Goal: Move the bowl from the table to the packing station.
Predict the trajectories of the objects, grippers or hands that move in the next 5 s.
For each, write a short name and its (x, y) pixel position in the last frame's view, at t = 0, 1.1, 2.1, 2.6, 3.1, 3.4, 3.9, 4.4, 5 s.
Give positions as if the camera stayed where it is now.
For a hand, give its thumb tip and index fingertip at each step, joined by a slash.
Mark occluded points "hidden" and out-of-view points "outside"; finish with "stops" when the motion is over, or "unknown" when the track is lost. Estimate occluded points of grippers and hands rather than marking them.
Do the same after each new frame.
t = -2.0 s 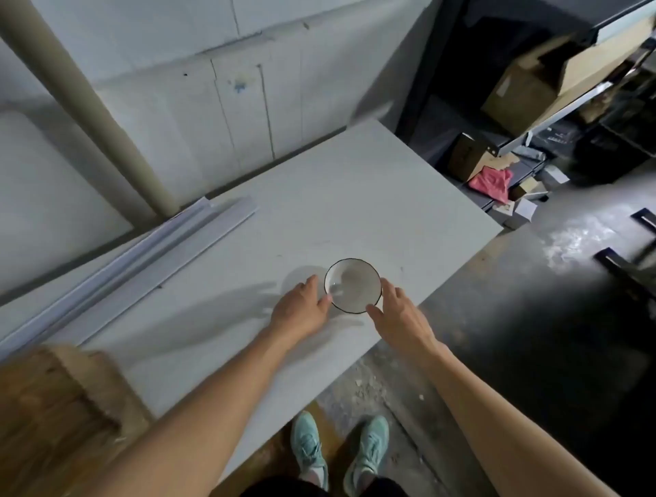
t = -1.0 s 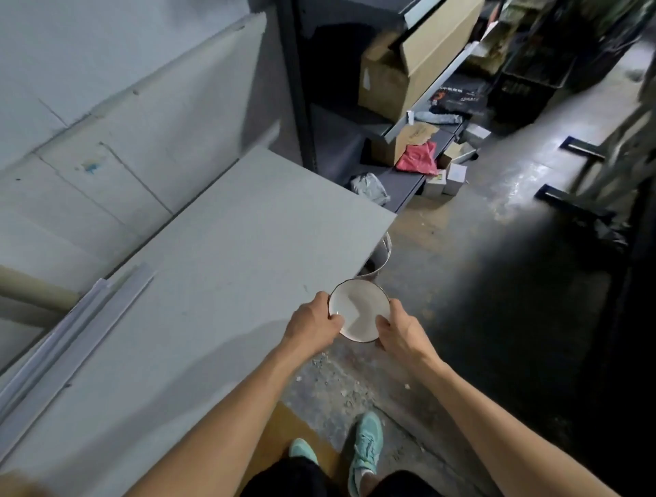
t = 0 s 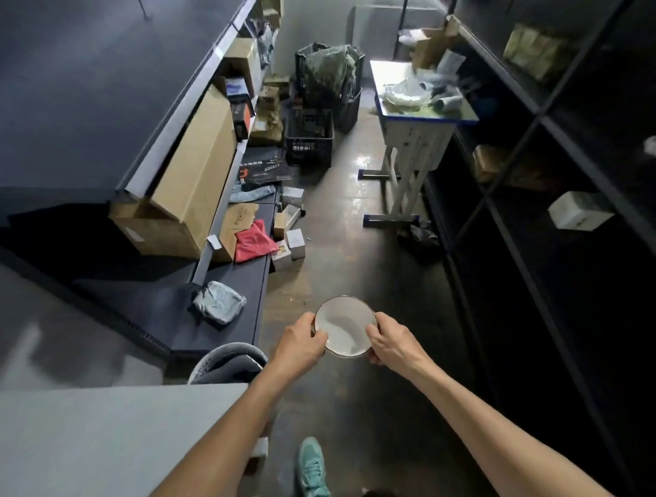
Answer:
white bowl with brown rim: (344, 326) (393, 175) (365, 113) (369, 85) (364, 73) (355, 59) (360, 54) (381, 52) (394, 59)
left hand: (322, 331)/(321, 333) (376, 175)/(376, 180) (353, 111)/(352, 118) (357, 83)/(356, 90) (353, 72)/(352, 79) (345, 58)/(344, 64) (351, 52)/(351, 57) (374, 48)/(373, 54) (389, 56)/(388, 57)
right hand: (372, 324)/(369, 335) (411, 177)/(406, 186) (379, 117)/(376, 122) (381, 87)/(378, 92) (375, 74)/(371, 79) (366, 61)/(362, 63) (369, 58)/(366, 61) (389, 56)/(386, 60) (397, 61)/(396, 67)

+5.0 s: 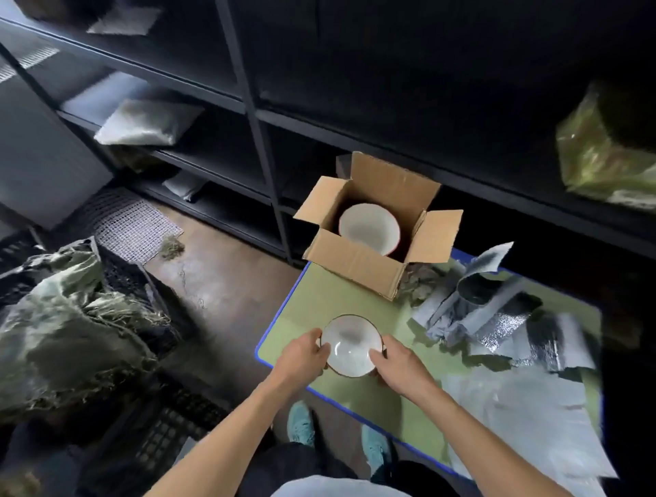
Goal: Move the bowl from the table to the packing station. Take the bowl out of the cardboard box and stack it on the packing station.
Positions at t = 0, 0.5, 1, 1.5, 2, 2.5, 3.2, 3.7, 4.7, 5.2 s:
white bowl with brown rim: (352, 345) (343, 334) (344, 336) (344, 337) (344, 337) (344, 337) (344, 337) (344, 337) hidden hidden
white bowl with red rim: (369, 230) (369, 230) (369, 230) (369, 230) (369, 230) (369, 230) (366, 224) (368, 219) (343, 329) (343, 331)
left hand: (326, 344)/(324, 347) (319, 329)/(322, 322) (320, 328)/(322, 315) (321, 312)/(325, 303) (340, 228)/(344, 228) (355, 229)/(338, 204) (354, 230)/(338, 195) (344, 205)/(345, 204) (317, 312)/(317, 305) (322, 318)/(319, 311)
right hand: (374, 351)/(375, 353) (363, 342)/(368, 350) (363, 343)/(370, 348) (371, 336)/(374, 328) (389, 275)/(399, 292) (394, 239)/(398, 235) (394, 236)/(407, 217) (410, 231)/(407, 218) (378, 340)/(382, 325) (373, 343)/(379, 327)

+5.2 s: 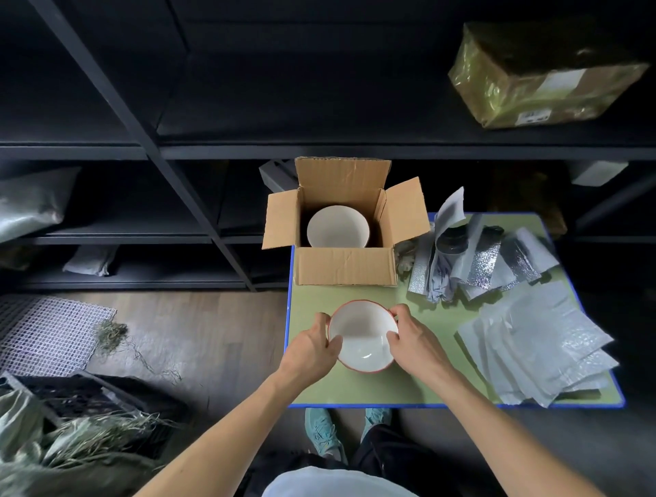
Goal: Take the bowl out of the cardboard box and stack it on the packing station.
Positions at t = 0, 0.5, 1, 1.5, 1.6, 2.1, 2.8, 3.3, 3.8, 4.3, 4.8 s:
white bowl with dark rim: (338, 230) (338, 230) (338, 230) (338, 230) (338, 230) (333, 231) (354, 209) (365, 289) (358, 340) stops
left hand: (337, 333)/(329, 328) (331, 335)/(323, 333) (329, 298)/(331, 293) (324, 240)/(301, 228) (325, 236)/(298, 224) (325, 240)/(291, 217) (314, 232)/(300, 220) (337, 281)/(333, 262) (328, 323)/(327, 315) (326, 318)/(328, 311) (321, 295)/(320, 298)
right hand: (394, 332)/(391, 315) (387, 336)/(384, 320) (387, 311)/(377, 299) (374, 234)/(367, 233) (369, 229)/(363, 228) (365, 236)/(369, 204) (397, 199)/(392, 184) (405, 276)/(394, 256) (397, 325)/(386, 308) (392, 327)/(386, 308) (381, 306)/(372, 291)

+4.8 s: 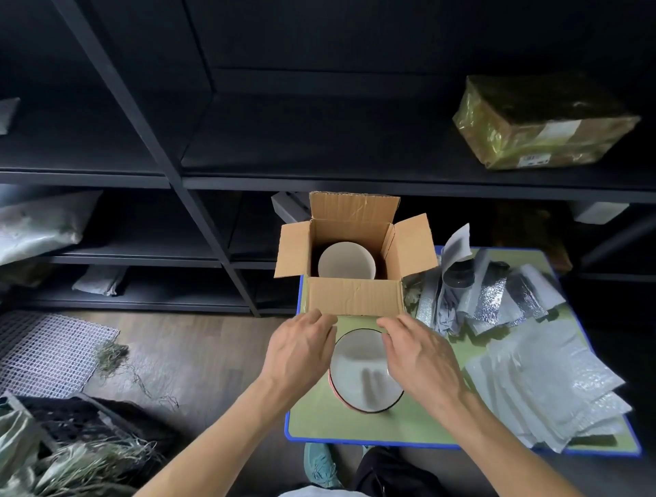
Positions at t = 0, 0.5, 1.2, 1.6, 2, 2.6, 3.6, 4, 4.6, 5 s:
white bowl with dark rim: (346, 263) (346, 263) (346, 263) (341, 264) (347, 254) (371, 273) (368, 367) (367, 368) (370, 376) (370, 376)
left hand: (331, 325)/(329, 328) (333, 274)/(310, 264) (337, 272)/(310, 252) (338, 271)/(310, 248) (337, 274)/(310, 246) (339, 268)/(339, 256) (332, 359)/(332, 345) (340, 347)/(333, 333) (338, 268)/(314, 252) (341, 270)/(307, 241)
right hand: (390, 338)/(381, 323) (371, 264)/(364, 254) (364, 268)/(368, 239) (369, 265)/(369, 235) (376, 248)/(376, 233) (414, 270)/(399, 252) (410, 368)/(400, 352) (402, 362)/(400, 342) (372, 269)/(369, 257) (362, 269)/(365, 269)

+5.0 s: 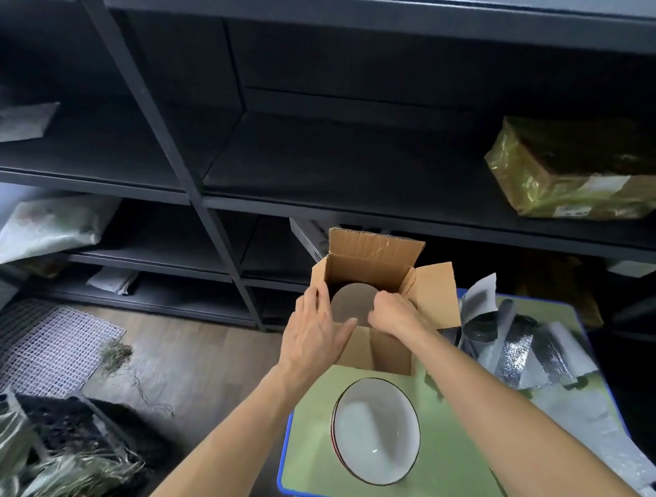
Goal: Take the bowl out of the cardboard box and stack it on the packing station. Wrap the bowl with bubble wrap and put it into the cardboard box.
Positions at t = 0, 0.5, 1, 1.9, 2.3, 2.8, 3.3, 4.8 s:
white bowl with dark rim: (355, 304) (353, 304) (363, 287) (382, 418) (379, 433) (378, 432) (382, 425) (382, 425)
bubble wrap sheet: (594, 430) (594, 430) (594, 430) (594, 430) (594, 430) (594, 430) (594, 430) (550, 438)
left hand: (355, 314)/(322, 278) (355, 313)/(322, 274) (344, 291)/(326, 273) (345, 413)/(351, 407) (343, 426)/(347, 398) (345, 410)/(343, 385) (363, 402)/(365, 374) (553, 419)/(545, 414)
right hand: (376, 311)/(380, 311) (381, 308)/(386, 287) (402, 288)/(400, 276) (427, 413)/(416, 405) (419, 431)/(414, 403) (415, 431)/(414, 402) (418, 428)/(414, 404) outside/(632, 485)

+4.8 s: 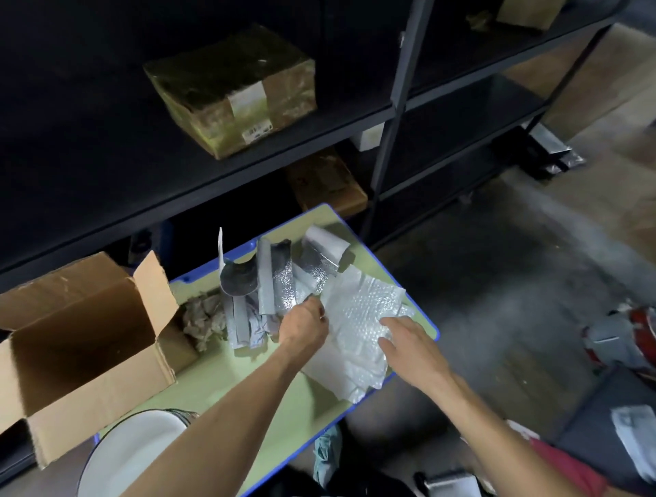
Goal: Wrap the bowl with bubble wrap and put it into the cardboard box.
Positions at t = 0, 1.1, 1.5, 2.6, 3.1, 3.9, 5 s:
white bowl with dark rim: (131, 458) (131, 458) (141, 474) (169, 424) (144, 449) (45, 476) (90, 346)
bubble wrap sheet: (359, 313) (281, 319) (227, 350) (239, 446) (213, 467) outside hidden
left hand: (322, 314)/(319, 313) (207, 344)/(210, 335) (119, 434)/(115, 412) (109, 416)/(106, 411) (75, 433)/(81, 433) outside/(22, 474) (54, 349)/(48, 350)
right hand: (382, 338)/(383, 318) (301, 317)/(316, 320) (240, 341)/(237, 346) (227, 396)/(197, 394) (170, 438)/(180, 408) (99, 441)/(98, 437) (119, 322)/(132, 306)

